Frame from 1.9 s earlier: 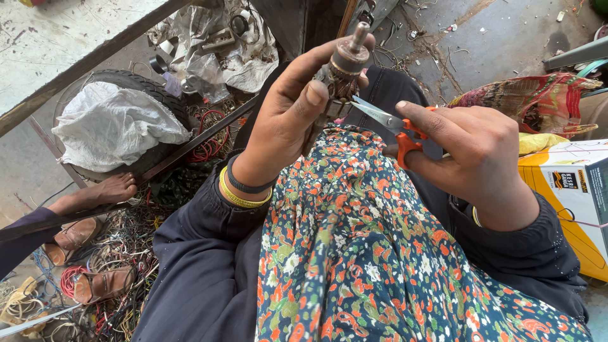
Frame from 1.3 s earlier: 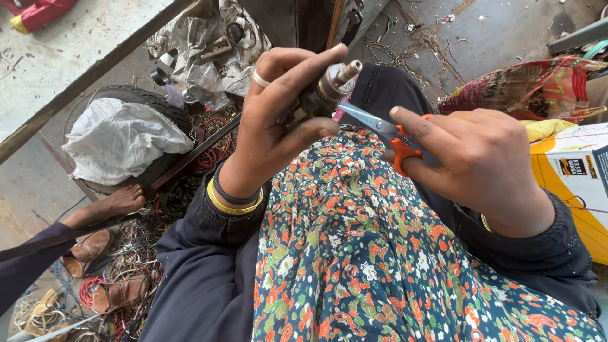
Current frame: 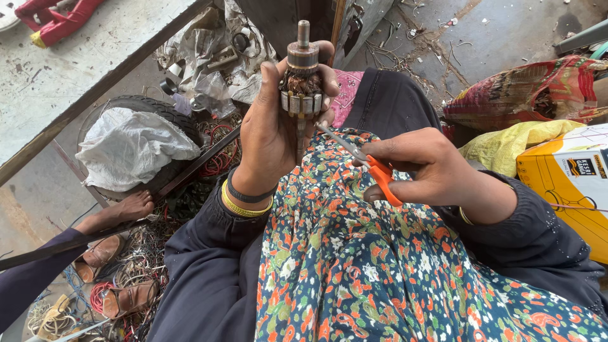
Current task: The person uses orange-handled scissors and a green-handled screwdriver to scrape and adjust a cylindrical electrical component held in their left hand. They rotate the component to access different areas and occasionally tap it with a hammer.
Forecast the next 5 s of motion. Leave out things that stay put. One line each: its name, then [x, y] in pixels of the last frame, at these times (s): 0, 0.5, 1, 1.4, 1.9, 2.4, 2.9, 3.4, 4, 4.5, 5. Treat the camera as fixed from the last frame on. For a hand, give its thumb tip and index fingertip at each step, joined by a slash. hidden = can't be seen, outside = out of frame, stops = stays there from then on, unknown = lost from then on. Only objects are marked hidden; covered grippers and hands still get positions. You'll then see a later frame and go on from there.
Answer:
cylindrical motor armature with copper windings: [302, 92] [295, 83] [299, 83] [299, 79] [307, 82] [315, 84] [318, 88] [309, 83] [311, 84] [313, 82] [328, 92]
orange-handled scissors: [371, 163] [369, 130] [375, 122] [372, 119] [369, 111] [372, 104] [370, 124] [373, 106] [375, 105] [375, 121] [374, 125]
left hand: [259, 64]/[325, 55] [246, 56]/[320, 51] [265, 55]/[324, 49] [264, 58]/[323, 56] [269, 65]/[325, 70] [285, 66]/[330, 76] [290, 67]/[337, 77] [278, 63]/[328, 74] [281, 64]/[332, 73] [289, 65]/[330, 74] [306, 72]/[345, 84]
right hand: [372, 199]/[363, 156] [375, 156]/[371, 111] [385, 150]/[380, 103] [376, 143]/[379, 98] [376, 136]/[378, 90] [382, 123]/[383, 78] [375, 152]/[371, 118] [381, 125]/[381, 85] [380, 123]/[386, 81] [378, 143]/[379, 109] [384, 145]/[378, 116]

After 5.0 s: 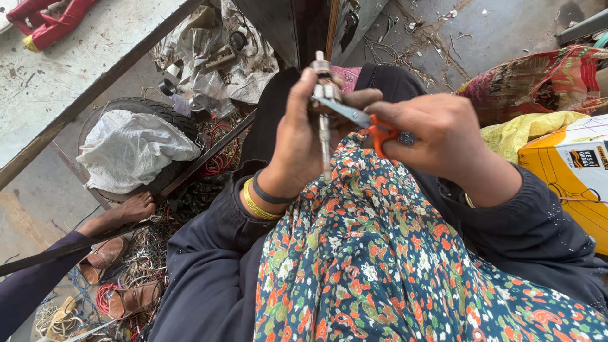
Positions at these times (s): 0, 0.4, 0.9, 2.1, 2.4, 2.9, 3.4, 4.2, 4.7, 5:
cylindrical motor armature with copper windings: [323, 91] [309, 90] [318, 90] [308, 91] [304, 94] [307, 90] [316, 92] [319, 93] [318, 93] [312, 92]
orange-handled scissors: [371, 123] [373, 117] [376, 112] [373, 126] [366, 133] [370, 134] [371, 137] [384, 159] [381, 163] [379, 166]
left hand: [301, 71]/[340, 82] [276, 68]/[328, 82] [293, 66]/[330, 85] [285, 63]/[327, 81] [283, 66]/[316, 82] [284, 64]/[324, 67] [281, 65]/[330, 65] [288, 74]/[332, 92] [290, 79]/[330, 83] [283, 86]/[323, 77]
right hand: [381, 142]/[375, 114] [376, 133]/[374, 94] [382, 121]/[382, 86] [372, 156]/[375, 116] [367, 164]/[366, 129] [369, 164]/[369, 125] [376, 174]/[374, 131] [389, 198]/[382, 162] [391, 207]/[376, 167] [389, 210]/[374, 170]

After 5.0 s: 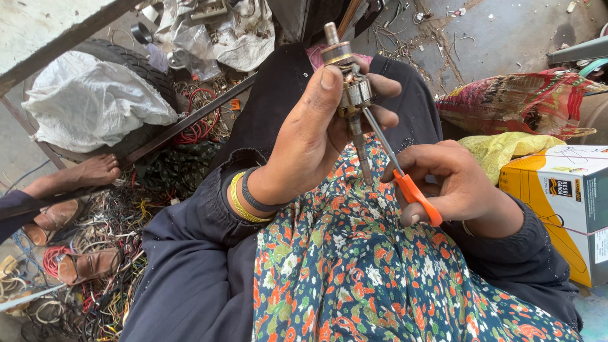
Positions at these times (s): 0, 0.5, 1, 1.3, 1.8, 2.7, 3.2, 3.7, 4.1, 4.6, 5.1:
cylindrical motor armature with copper windings: [351, 88] [355, 99] [347, 104] [332, 103] [338, 108] [341, 120] [344, 120] [361, 130] [336, 124] [332, 118] [341, 113]
orange-handled scissors: [400, 175] [399, 176] [389, 177] [385, 177] [386, 171] [397, 200] [388, 195] [427, 203] [392, 198] [389, 187] [393, 188]
left hand: [321, 77]/[362, 72] [343, 105]/[364, 85] [314, 101]/[353, 86] [289, 93]/[340, 82] [308, 113]/[342, 85] [314, 130]/[344, 100] [324, 130]/[351, 104] [337, 133]/[373, 114] [297, 123]/[347, 105] [302, 131]/[340, 99] [311, 114]/[353, 96]
right hand: [407, 224]/[391, 177] [407, 227]/[393, 182] [381, 209]/[391, 166] [375, 209]/[390, 168] [383, 193]/[396, 154] [410, 260]/[381, 194] [400, 254]/[380, 197] [428, 264]/[415, 201] [396, 251]/[391, 193] [390, 232]/[391, 183] [405, 236]/[387, 202]

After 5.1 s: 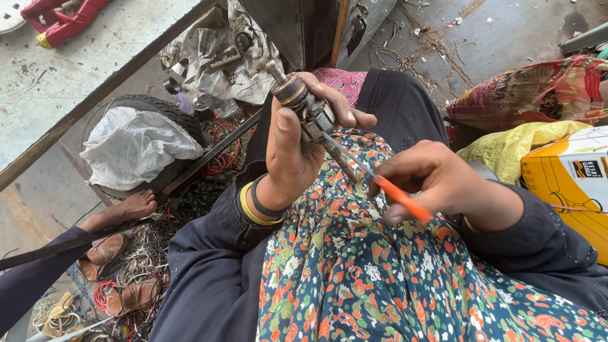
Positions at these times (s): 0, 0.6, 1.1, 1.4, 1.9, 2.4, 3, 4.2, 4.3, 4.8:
cylindrical motor armature with copper windings: [309, 112] [305, 127] [303, 149] [288, 122] [302, 105] [299, 118] [323, 125] [300, 109] [301, 106] [306, 112]
orange-handled scissors: [378, 180] [371, 178] [372, 183] [369, 185] [367, 171] [375, 184] [370, 177] [370, 182] stops
left hand: [280, 114]/[319, 97] [291, 145]/[314, 105] [311, 188]/[312, 122] [262, 145]/[297, 100] [259, 90]/[314, 91] [261, 120]/[309, 101] [306, 123]/[339, 118] [255, 90]/[313, 99] [257, 87]/[314, 98] [276, 91]/[316, 102]
right hand: [393, 223]/[375, 195] [371, 200]/[371, 167] [377, 202]/[373, 168] [376, 200]/[371, 169] [372, 195]/[374, 161] [379, 229]/[375, 178] [388, 229]/[366, 185] [387, 228]/[370, 198] [386, 228]/[367, 198] [380, 232]/[366, 195]

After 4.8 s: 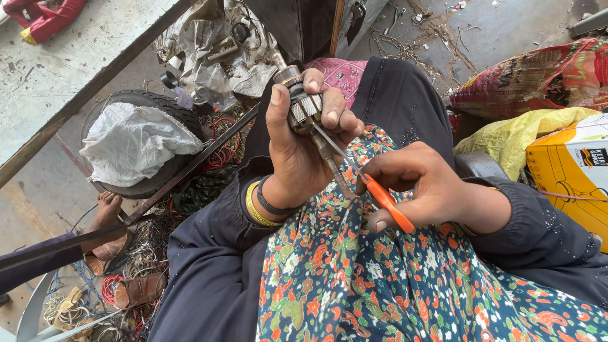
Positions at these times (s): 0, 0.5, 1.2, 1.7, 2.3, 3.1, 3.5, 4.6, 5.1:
cylindrical motor armature with copper windings: [302, 106] [299, 86] [304, 98] [307, 100] [308, 100] [312, 101] [310, 76] [312, 83] [314, 86]
orange-handled scissors: [367, 180] [362, 152] [368, 167] [375, 169] [384, 171] [350, 172] [362, 151] [370, 157] [376, 164]
left hand: [270, 85]/[312, 96] [258, 74]/[306, 71] [272, 93]/[309, 81] [280, 97]/[312, 82] [327, 134]/[314, 79] [283, 69]/[329, 96] [272, 67]/[325, 43] [282, 67]/[322, 72] [303, 83]/[325, 70]
right hand: [379, 228]/[365, 191] [367, 178]/[369, 147] [373, 211]/[368, 166] [393, 213]/[376, 188] [398, 210]/[384, 189] [359, 182]/[359, 151] [367, 175]/[372, 140] [390, 194]/[373, 174] [396, 209]/[375, 177]

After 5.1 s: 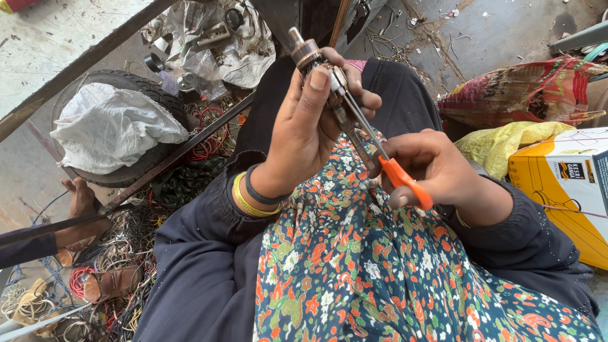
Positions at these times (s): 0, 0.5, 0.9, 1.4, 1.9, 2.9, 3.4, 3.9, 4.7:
cylindrical motor armature with copper windings: [325, 78] [325, 88] [318, 96] [324, 86] [315, 91] [308, 53] [183, 12] [188, 23] [199, 53]
orange-handled scissors: [387, 161] [388, 167] [406, 170] [377, 165] [406, 165] [328, 99] outside outside outside
green-handled screwdriver: hidden hidden hidden hidden hidden hidden outside outside [308, 102]
left hand: [315, 75]/[337, 63] [331, 95]/[339, 75] [333, 117]/[337, 81] [319, 92]/[339, 68] [342, 116]/[329, 71] [349, 73]/[325, 42] outside outside [153, 29]/[200, 28]
right hand: [400, 206]/[376, 175] [394, 216]/[386, 181] [429, 199]/[407, 197] [368, 196]/[379, 154] [425, 196]/[401, 193] [354, 107]/[361, 70] outside outside [319, 113]/[307, 81]

